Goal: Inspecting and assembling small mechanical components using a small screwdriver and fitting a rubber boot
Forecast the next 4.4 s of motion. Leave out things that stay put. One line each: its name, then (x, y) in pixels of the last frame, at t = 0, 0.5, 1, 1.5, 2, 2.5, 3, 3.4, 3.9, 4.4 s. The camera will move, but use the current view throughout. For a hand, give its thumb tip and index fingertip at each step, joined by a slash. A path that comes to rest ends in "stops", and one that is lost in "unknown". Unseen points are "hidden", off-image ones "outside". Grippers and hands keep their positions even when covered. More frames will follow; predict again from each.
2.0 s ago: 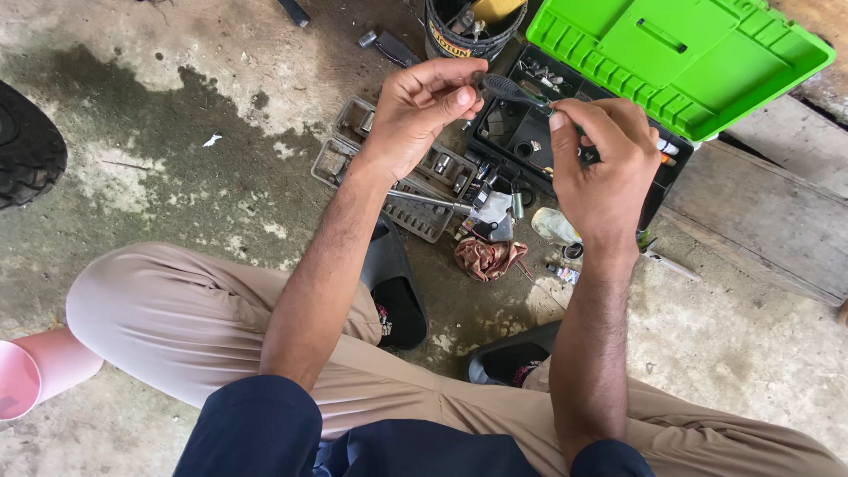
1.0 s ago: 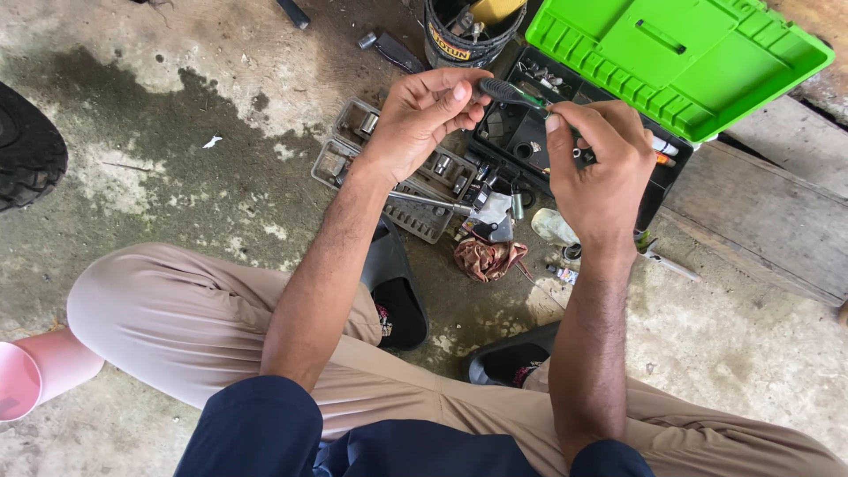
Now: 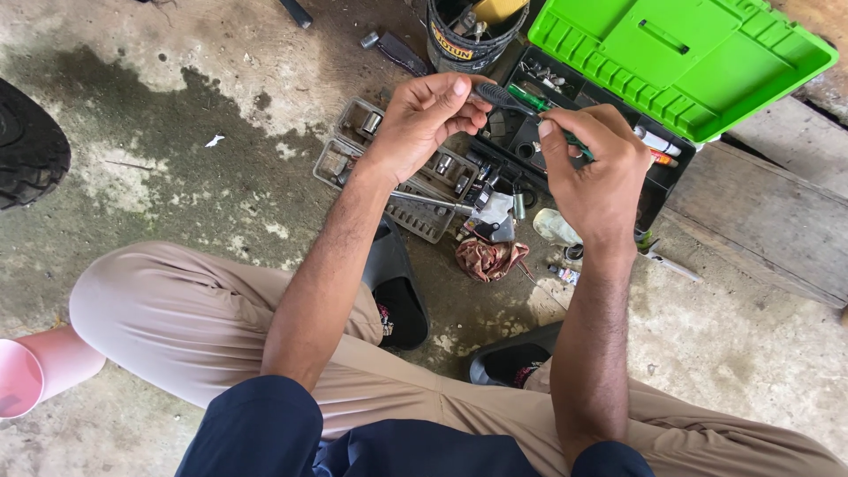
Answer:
teal-handled toothbrush with dark head: (541, 117) (574, 106) (546, 110) (542, 107) (538, 108) (538, 113) (538, 108) (546, 108) stops
small dark metal fitting: (473, 93) (481, 94) (476, 82) (476, 78) (476, 75) (478, 82) (479, 78) (477, 74) (476, 71) (478, 68)
left hand: (466, 88)/(489, 86) (472, 92)/(491, 86) (470, 91)/(481, 60) (471, 95)/(471, 64) (472, 92)/(468, 60) (484, 95)/(470, 56) (481, 93)/(484, 57) (471, 87)/(479, 57) (467, 82)/(474, 55) (467, 82)/(470, 60)
right hand: (548, 119)/(545, 120) (581, 108)/(582, 98) (544, 118)/(545, 112) (545, 116)/(541, 115) (542, 120)/(538, 114) (543, 119)/(539, 115) (540, 119)/(540, 112) (549, 116)/(548, 113) stops

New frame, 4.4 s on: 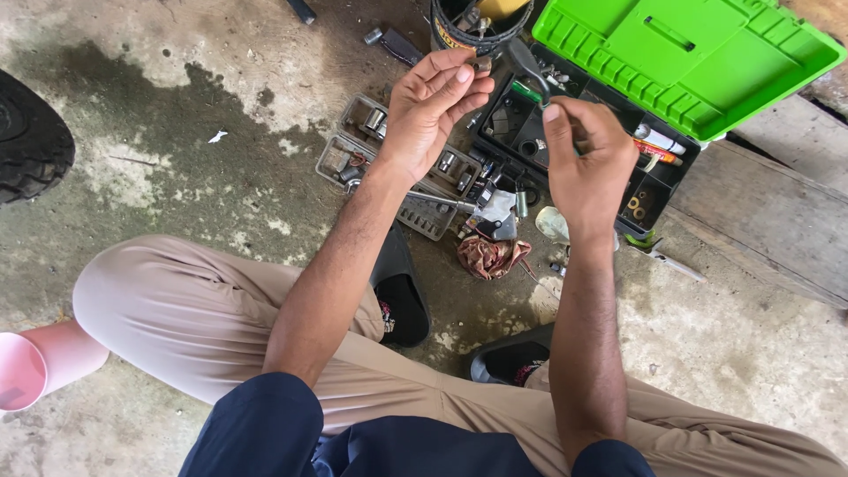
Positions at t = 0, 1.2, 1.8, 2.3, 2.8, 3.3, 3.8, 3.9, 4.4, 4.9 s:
teal-handled toothbrush with dark head: (549, 98) (514, 109) (510, 114) (539, 114) (541, 113) (536, 110) (567, 106) (580, 103) (526, 113) (541, 120)
small dark metal fitting: (481, 64) (474, 60) (473, 65) (483, 77) (472, 70) (479, 81) (476, 79) (467, 73) (474, 84) (478, 87)
left hand: (469, 78)/(473, 56) (467, 75)/(467, 57) (467, 79)/(464, 66) (478, 90)/(475, 69) (466, 81)/(472, 46) (475, 88)/(486, 58) (469, 89)/(477, 63) (462, 81)/(469, 50) (473, 86)/(483, 63) (477, 96)/(483, 69)
right hand: (552, 106)/(547, 107) (519, 115)/(522, 108) (517, 118)/(514, 120) (544, 119)/(546, 112) (544, 117)/(542, 118) (543, 112)/(539, 110) (571, 106)/(575, 98) (585, 103)/(586, 98) (534, 114)/(529, 114) (545, 126)/(546, 119)

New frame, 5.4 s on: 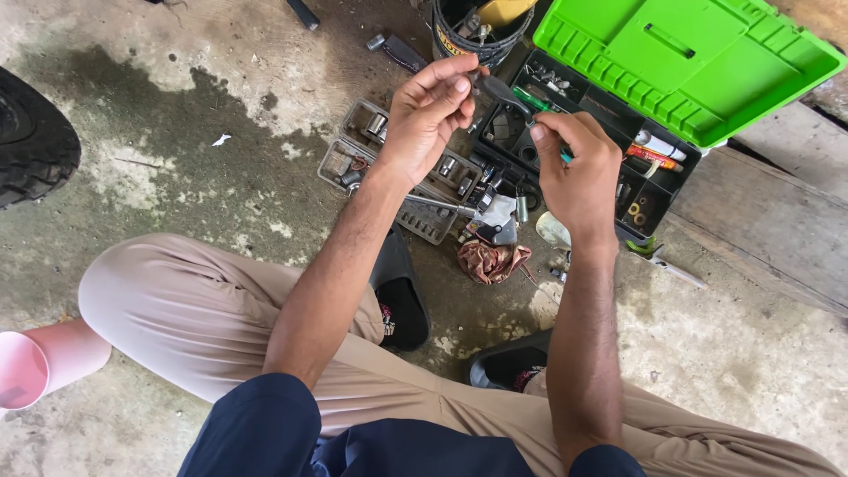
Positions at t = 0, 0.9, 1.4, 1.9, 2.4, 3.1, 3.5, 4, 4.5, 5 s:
teal-handled toothbrush with dark head: (533, 119) (570, 121) (541, 125) (545, 125) (581, 123) (556, 123) (547, 125) (555, 119) (532, 121) (538, 118)
left hand: (469, 88)/(476, 62) (476, 96)/(480, 71) (477, 94)/(483, 71) (480, 102)/(483, 76) (472, 97)/(479, 76) (474, 97)/(479, 80) (473, 94)/(476, 78) (478, 102)/(476, 71) (488, 109)/(465, 57) (483, 103)/(464, 55)
right hand: (537, 125)/(534, 124) (579, 122)/(576, 117) (547, 127)/(543, 127) (553, 131)/(550, 127) (588, 127)/(586, 123) (559, 131)/(559, 126) (550, 128)/(554, 120) (557, 125)/(558, 120) (538, 128)/(540, 120) (545, 128)/(543, 120)

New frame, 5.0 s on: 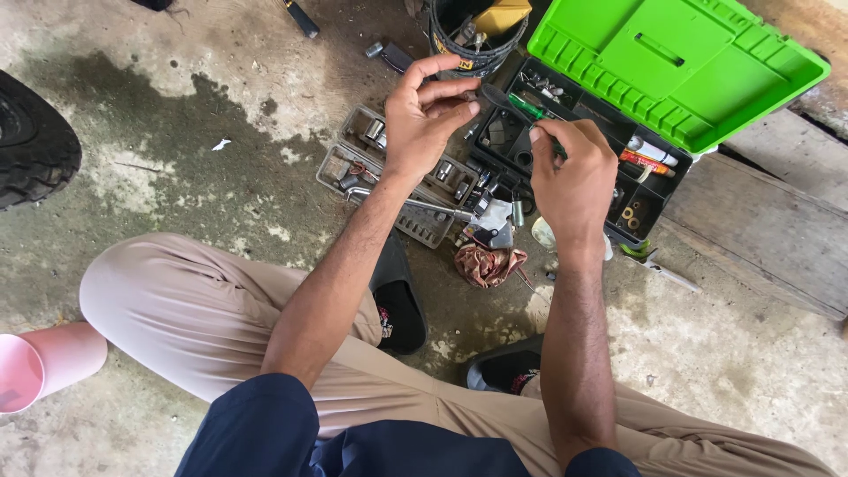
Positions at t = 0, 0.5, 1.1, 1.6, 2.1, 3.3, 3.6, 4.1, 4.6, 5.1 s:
teal-handled toothbrush with dark head: (533, 122) (544, 126) (541, 126) (554, 124) (535, 129) (575, 121) (522, 128) (543, 119) (541, 120) (533, 124)
left hand: (480, 108)/(460, 62) (475, 104)/(455, 60) (487, 115)/(472, 76) (483, 111)/(473, 71) (481, 109)/(464, 74) (478, 106)/(472, 70) (468, 95)/(467, 80) (465, 95)/(463, 87) (466, 95)/(473, 84) (468, 96)/(473, 77)
right hand: (540, 132)/(538, 124) (549, 132)/(548, 126) (545, 134)/(543, 131) (557, 130)/(554, 127) (540, 135)/(539, 129) (584, 129)/(576, 128) (525, 134)/(525, 129) (546, 127)/(543, 124) (544, 127)/(542, 128) (537, 132)/(532, 133)

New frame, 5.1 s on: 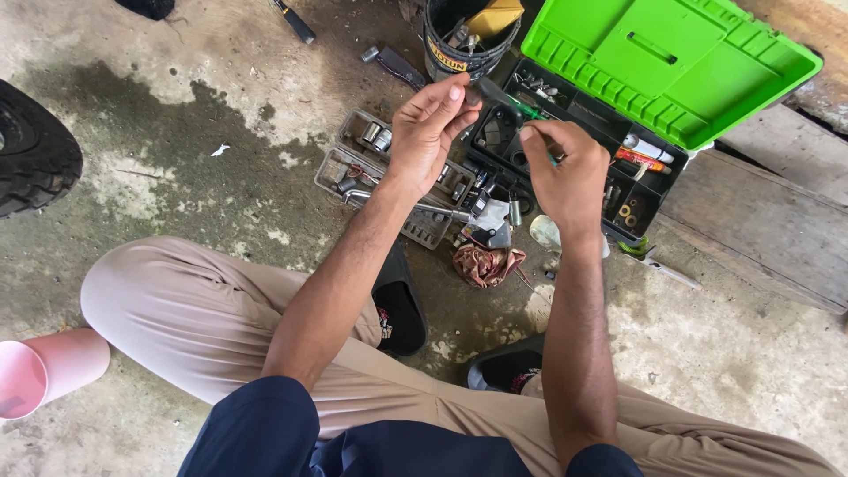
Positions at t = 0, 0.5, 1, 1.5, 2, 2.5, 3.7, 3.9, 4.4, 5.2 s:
teal-handled toothbrush with dark head: (523, 123) (542, 130) (701, 173) (755, 227) (781, 250) (778, 258) (799, 251) (772, 245) (758, 234) (768, 242)
small dark metal fitting: (472, 95) (482, 99) (602, 124) (719, 170) (756, 195) (771, 208) (767, 186) (758, 190) (739, 176) hidden
left hand: (459, 97)/(464, 78) (478, 98)/(474, 81) (600, 137)/(604, 112) (711, 178)/(722, 158) (745, 204)/(760, 186) (763, 216)/(775, 197) (749, 191)/(769, 174) (748, 195)/(758, 169) (729, 176)/(733, 138) (636, 194)/(662, 167)
right hand: (528, 131)/(523, 132) (548, 137)/(545, 142) (687, 191)/(702, 172) (748, 240)/(757, 224) (775, 260)/(774, 250) (770, 267)/(781, 261) (797, 258)/(796, 250) (767, 251)/(778, 244) (754, 243)/(765, 236) (765, 249)/(768, 240)

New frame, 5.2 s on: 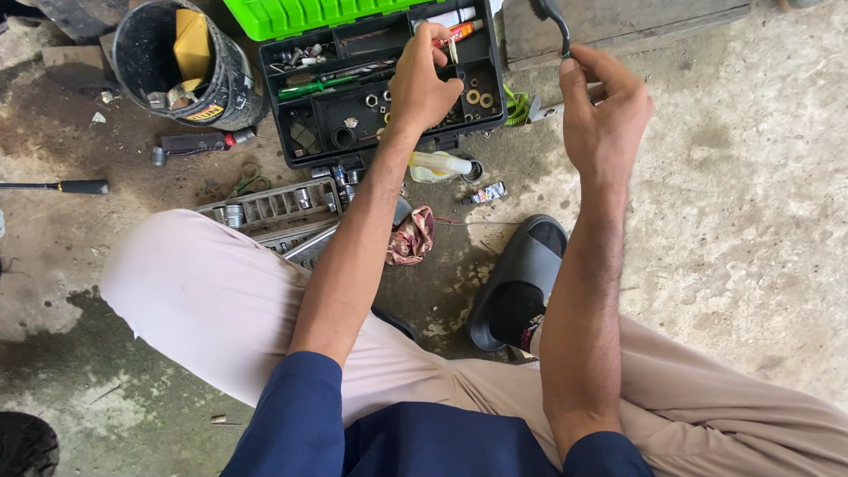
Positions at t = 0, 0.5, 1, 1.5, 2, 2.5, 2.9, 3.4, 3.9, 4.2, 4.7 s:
teal-handled toothbrush with dark head: (567, 50) (557, 60) (516, 58) (454, 71) (428, 84) (394, 95) (395, 100) (400, 95) hidden hidden hidden
small steel bolt: hidden hidden (428, 105) (381, 134) (337, 162) (295, 188) (282, 214) (281, 220) (297, 214) stops
left hand: (451, 84)/(448, 40) (445, 101)/(450, 65) (420, 102)/(428, 90) (333, 108)/(321, 129) (346, 142)/(342, 144) (309, 183)/(302, 180) (291, 210)/(289, 204) (288, 218)/(287, 215) (307, 213)/(304, 209) stops
right hand: (568, 61)/(567, 48) (558, 70)/(558, 58) (514, 65)/(512, 61) (444, 87)/(441, 84) (422, 100)/(417, 96) (386, 119)/(384, 98) (397, 118)/(389, 102) (406, 122)/(399, 101) (409, 108)/(400, 94) (410, 109)/(402, 96) (411, 111)/(405, 99)

